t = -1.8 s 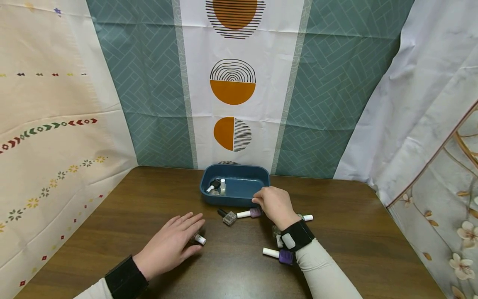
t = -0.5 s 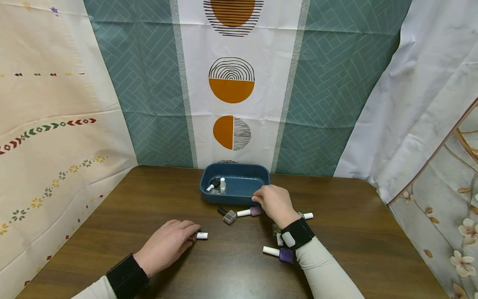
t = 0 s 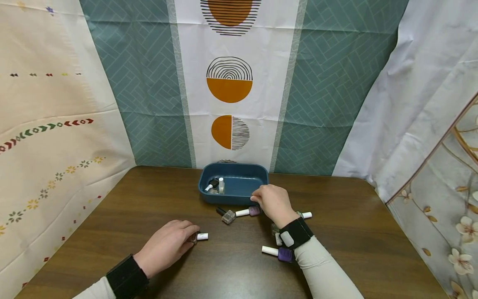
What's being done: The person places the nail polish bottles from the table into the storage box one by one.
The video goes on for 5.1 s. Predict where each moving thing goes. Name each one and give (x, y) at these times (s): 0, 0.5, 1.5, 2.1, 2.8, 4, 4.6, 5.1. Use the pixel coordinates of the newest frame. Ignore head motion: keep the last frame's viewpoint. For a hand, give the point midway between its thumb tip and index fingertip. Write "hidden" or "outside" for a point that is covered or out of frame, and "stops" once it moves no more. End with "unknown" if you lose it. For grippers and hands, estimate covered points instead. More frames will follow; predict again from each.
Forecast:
brown nail polish bottle with white cap: (196, 238) (198, 233) (206, 207) (207, 195) (210, 182) (211, 177) (213, 178) (216, 180)
left hand: (193, 239) (195, 235) (202, 210) (204, 198) (206, 184) (208, 180) (209, 181) (212, 182)

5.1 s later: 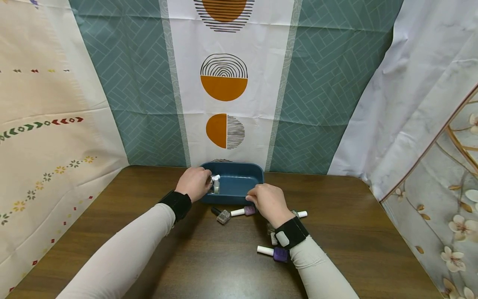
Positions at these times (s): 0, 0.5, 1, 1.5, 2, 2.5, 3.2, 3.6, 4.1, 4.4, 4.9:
left hand: (207, 182) (208, 182) (207, 183) (207, 184) (207, 184) (208, 183) (208, 177) (207, 178) (207, 185) (209, 188) (212, 195)

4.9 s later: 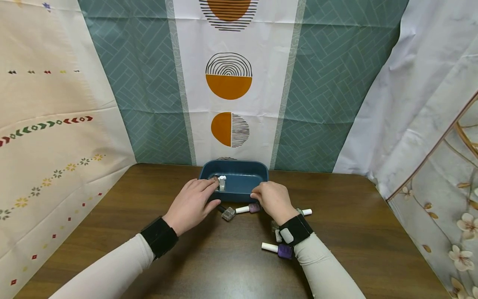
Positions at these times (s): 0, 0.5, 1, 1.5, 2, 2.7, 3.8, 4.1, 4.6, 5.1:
gray glitter nail polish bottle with black cap: (227, 213) (227, 213) (227, 213) (227, 213) (228, 214) (228, 214) (229, 214) (228, 215) (228, 213) (229, 203)
left hand: (217, 192) (219, 200) (224, 208) (228, 214) (228, 216) (227, 216) (228, 217) (228, 218) (228, 216) (230, 205)

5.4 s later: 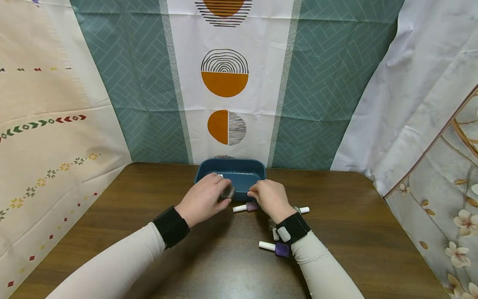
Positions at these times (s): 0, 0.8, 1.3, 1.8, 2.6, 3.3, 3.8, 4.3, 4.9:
gray glitter nail polish bottle with black cap: (227, 192) (233, 176) (236, 172) (236, 173) (237, 177) (236, 179) stops
left hand: (228, 195) (233, 179) (235, 177) (235, 177) (237, 183) (235, 185) (234, 186) (236, 184) (236, 177)

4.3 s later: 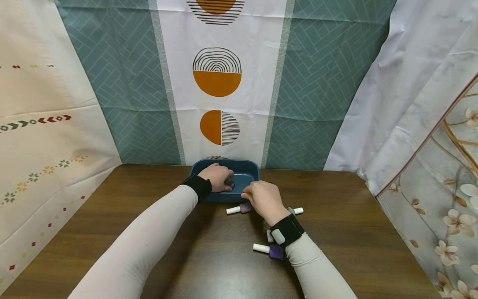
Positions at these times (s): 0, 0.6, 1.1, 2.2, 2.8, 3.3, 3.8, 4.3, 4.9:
left hand: (229, 185) (229, 178) (228, 178) (228, 200) (230, 211) stops

